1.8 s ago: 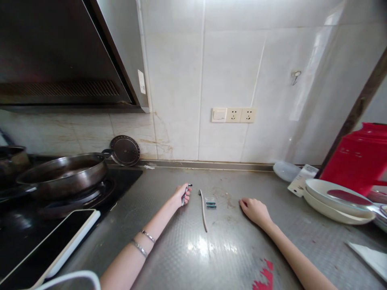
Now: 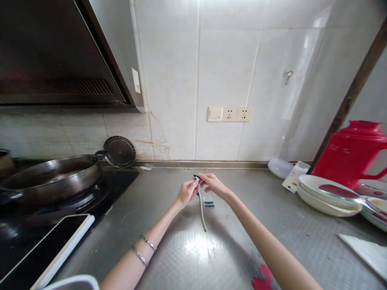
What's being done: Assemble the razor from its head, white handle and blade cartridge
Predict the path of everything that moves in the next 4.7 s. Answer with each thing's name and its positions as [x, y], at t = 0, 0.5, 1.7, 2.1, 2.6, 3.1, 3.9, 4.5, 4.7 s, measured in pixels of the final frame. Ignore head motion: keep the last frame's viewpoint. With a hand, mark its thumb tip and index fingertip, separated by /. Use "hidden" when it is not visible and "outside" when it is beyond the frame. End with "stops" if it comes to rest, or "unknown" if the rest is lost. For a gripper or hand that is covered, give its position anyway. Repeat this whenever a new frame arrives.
white and black razor handle: [195, 185] [189, 183] [188, 181] [189, 180] [194, 183] [199, 183] stops
dark razor blade cartridge: [197, 177] [196, 178] [193, 192] stops
white toothbrush with dark bristles: [202, 210] [202, 210] [201, 209] [207, 187] [225, 164] [219, 173] [226, 173] stops
left hand: [198, 180]/[197, 190] [193, 175]/[193, 184] [190, 174]/[194, 180] [195, 173]/[195, 175] [202, 181]/[201, 178] [204, 186]/[204, 186] [210, 189]/[210, 189] stops
right hand: [198, 174]/[195, 182] [197, 176]/[198, 185] [201, 211]/[203, 211] [208, 191]/[210, 199] [225, 166]/[219, 166] [220, 175]/[215, 174] [226, 176]/[220, 174] stops

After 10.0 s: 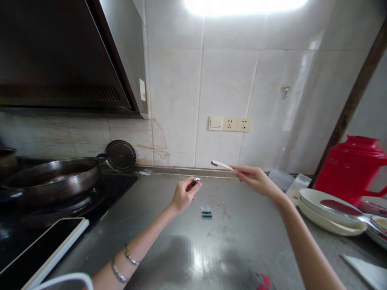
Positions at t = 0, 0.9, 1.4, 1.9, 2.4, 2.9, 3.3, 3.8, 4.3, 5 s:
white and black razor handle: [192, 184] [196, 182] [196, 182] [194, 181] [198, 180] [201, 189] [202, 188] [199, 186] [197, 184] [200, 188]
white toothbrush with dark bristles: [233, 169] [217, 185] [215, 196] [211, 203] [216, 201] [219, 195] [217, 195] [208, 204] [211, 203] [209, 206]
left hand: [200, 184]/[198, 189] [199, 181]/[202, 183] [199, 181]/[202, 181] [199, 181]/[202, 181] [203, 183]/[204, 182] [208, 185]/[207, 182] [209, 187]/[208, 184] [205, 185]/[205, 181] [205, 184]/[204, 180] [208, 186]/[209, 183]
right hand: [235, 173]/[227, 169] [215, 187]/[211, 173] [213, 199]/[213, 185] [209, 203]/[211, 188] [214, 200]/[215, 185] [215, 198]/[216, 183] [212, 199]/[216, 185] [207, 203]/[210, 188] stops

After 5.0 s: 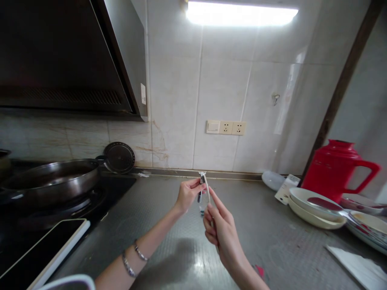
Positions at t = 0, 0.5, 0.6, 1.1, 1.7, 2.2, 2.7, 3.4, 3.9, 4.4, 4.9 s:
white and black razor handle: [201, 187] [201, 186] [201, 188] [198, 187] [197, 190] [197, 191] [199, 185] [199, 185] [195, 188] [199, 194] [200, 196]
white toothbrush with dark bristles: [210, 203] [215, 198] [217, 192] [214, 199] [224, 187] [227, 172] [221, 184] [217, 183] [223, 179] [223, 178] [216, 180]
left hand: [208, 185]/[209, 183] [208, 185]/[208, 182] [207, 185]/[208, 182] [204, 183]/[206, 183] [199, 181]/[205, 180] [204, 183]/[203, 185] [203, 183]/[206, 188] [203, 184]/[204, 191] [201, 182]/[202, 188] [203, 183]/[206, 191] [204, 184]/[207, 192]
right hand: [211, 199]/[212, 186] [213, 199]/[215, 184] [213, 196]/[215, 182] [213, 196]/[213, 183] [223, 190]/[223, 175] [229, 173]/[224, 175] [222, 182]/[226, 189] [218, 182]/[222, 188] [219, 180]/[220, 184] [220, 176]/[221, 182] [217, 179]/[218, 183]

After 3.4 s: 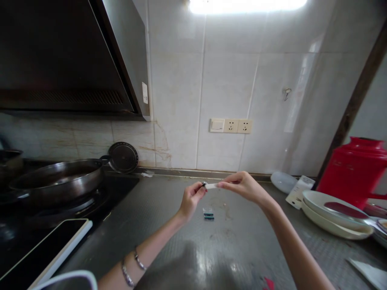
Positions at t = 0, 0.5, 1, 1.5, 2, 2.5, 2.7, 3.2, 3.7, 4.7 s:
white and black razor handle: [201, 188] [197, 191] [201, 197] [201, 199] [204, 192] [199, 190] [198, 192] [200, 187] [201, 188] [198, 184]
white toothbrush with dark bristles: [221, 185] [226, 182] [227, 180] [219, 182] [224, 181] [234, 172] [222, 182] [227, 187] [219, 190] [219, 197]
left hand: [205, 186]/[206, 194] [202, 184]/[204, 191] [205, 186]/[208, 194] [206, 187]/[209, 195] [207, 187]/[209, 196] [205, 184]/[206, 186] [203, 182]/[205, 185] [203, 187]/[209, 185] [202, 190]/[210, 187] [202, 185]/[205, 185]
right hand: [222, 185]/[226, 192] [222, 182]/[223, 187] [223, 179]/[225, 184] [220, 182]/[221, 186] [223, 181]/[224, 185] [229, 165]/[224, 170] [220, 175]/[215, 176] [223, 186]/[227, 200] [217, 192]/[222, 204] [216, 196]/[217, 208]

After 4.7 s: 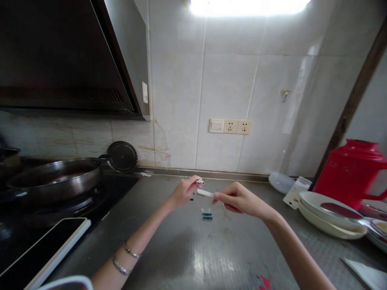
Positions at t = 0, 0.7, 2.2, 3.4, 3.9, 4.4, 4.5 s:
white and black razor handle: [198, 184] [198, 194] [198, 194] [189, 191] [193, 203] [196, 208] [198, 210]
white toothbrush with dark bristles: [218, 197] [212, 202] [207, 205] [211, 176] [210, 182] [214, 185] [214, 185]
left hand: [201, 185]/[204, 185] [201, 186]/[203, 188] [201, 185]/[202, 186] [194, 179]/[193, 180] [200, 192]/[196, 194] [204, 198]/[199, 199] [205, 199]/[200, 200]
right hand: [215, 195]/[216, 207] [208, 196]/[205, 207] [206, 193]/[203, 204] [211, 173]/[204, 172] [204, 180]/[210, 189] [206, 184]/[214, 192] [207, 184]/[214, 192]

